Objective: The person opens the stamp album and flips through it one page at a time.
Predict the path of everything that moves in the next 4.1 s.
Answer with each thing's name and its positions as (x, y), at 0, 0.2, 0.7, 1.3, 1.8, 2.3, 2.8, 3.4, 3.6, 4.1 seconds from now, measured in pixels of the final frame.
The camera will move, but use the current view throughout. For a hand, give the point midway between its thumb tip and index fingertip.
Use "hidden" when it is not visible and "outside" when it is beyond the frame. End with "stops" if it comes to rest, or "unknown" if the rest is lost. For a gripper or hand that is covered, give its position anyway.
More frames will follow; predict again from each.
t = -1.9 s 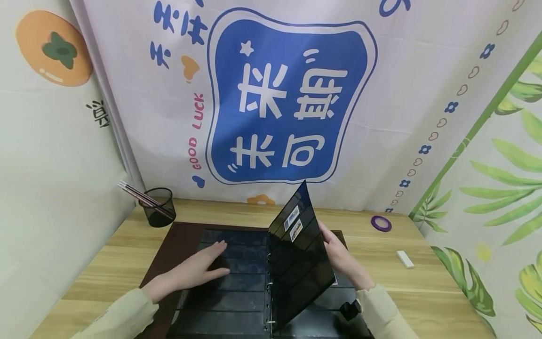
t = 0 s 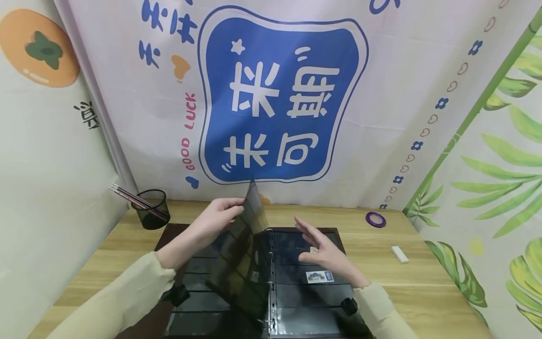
black album page with two rectangular stamps: (243, 258) (229, 264) (222, 270) (219, 278) (223, 280) stops
left hand: (238, 204) (219, 212) (190, 232) (178, 249) (181, 258) (194, 263) (203, 269) unknown
right hand: (289, 234) (301, 236) (319, 237) (320, 243) (321, 245) stops

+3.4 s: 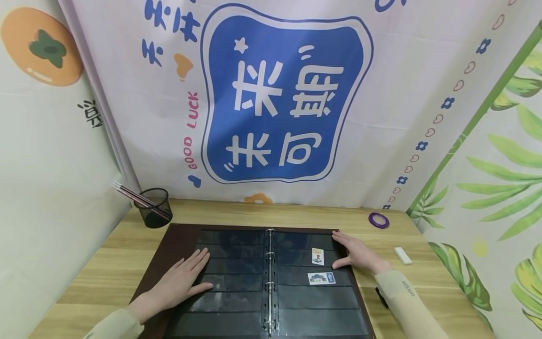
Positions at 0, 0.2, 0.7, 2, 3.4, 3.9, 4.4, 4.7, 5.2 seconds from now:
black album page with white and blue stamps: (315, 282) (315, 282) (315, 282) (315, 278) (316, 272) (314, 270) (315, 268) (318, 264) (313, 261)
right hand: (323, 250) (323, 250) (324, 248) (330, 241) (325, 221) (321, 217) (325, 219) (329, 219) (323, 211)

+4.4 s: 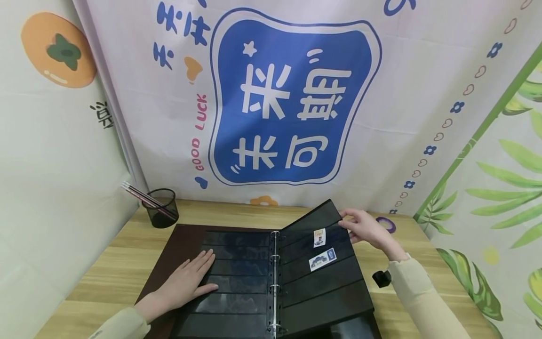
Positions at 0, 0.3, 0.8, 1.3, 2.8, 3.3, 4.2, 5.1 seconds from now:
black album page with white and blue stamps: (321, 271) (324, 267) (319, 264) (315, 262) (289, 262) (278, 266) (244, 266) (237, 269)
right hand: (331, 222) (335, 223) (330, 214) (322, 211) (286, 242) (277, 243) (319, 243) unknown

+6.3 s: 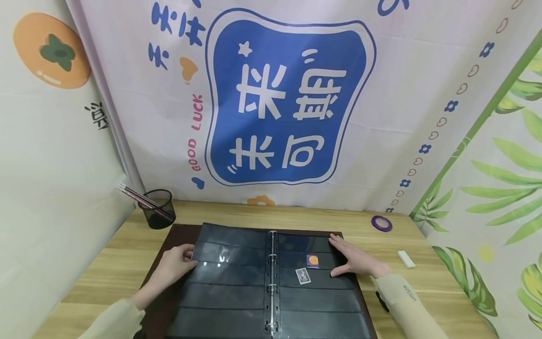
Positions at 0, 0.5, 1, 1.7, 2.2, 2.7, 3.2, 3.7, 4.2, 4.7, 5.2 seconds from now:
left hand: (189, 255) (194, 263) (210, 268) stops

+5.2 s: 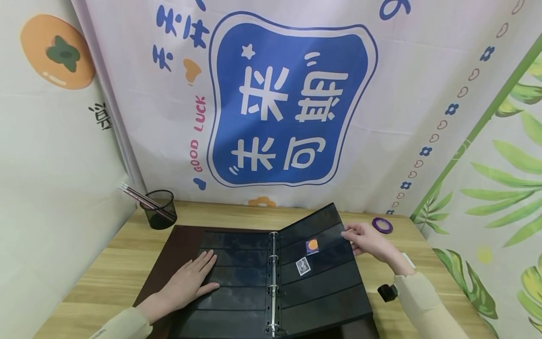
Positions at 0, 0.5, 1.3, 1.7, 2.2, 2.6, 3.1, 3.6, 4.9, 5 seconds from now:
black album page with orange-purple and gray stamps: (319, 274) (316, 270) (315, 263) (313, 261) (311, 262) (305, 259) (296, 258) (287, 260) (237, 265) (233, 267)
right hand: (333, 233) (326, 227) (326, 219) (326, 218) (321, 216) (314, 228) (300, 234) (285, 235) (312, 254) (315, 257)

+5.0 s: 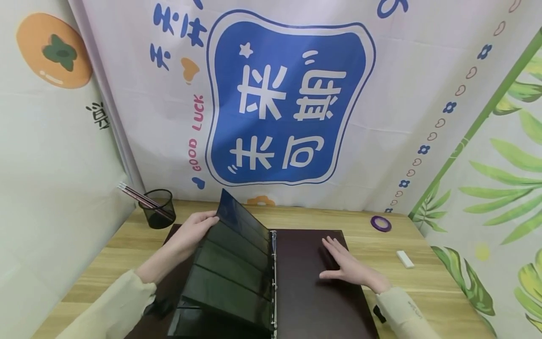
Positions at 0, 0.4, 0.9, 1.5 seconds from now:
black album page with orange-purple and gray stamps: (232, 266) (225, 271) (222, 276) (226, 281)
left hand: (217, 216) (200, 226) (191, 243) (188, 255)

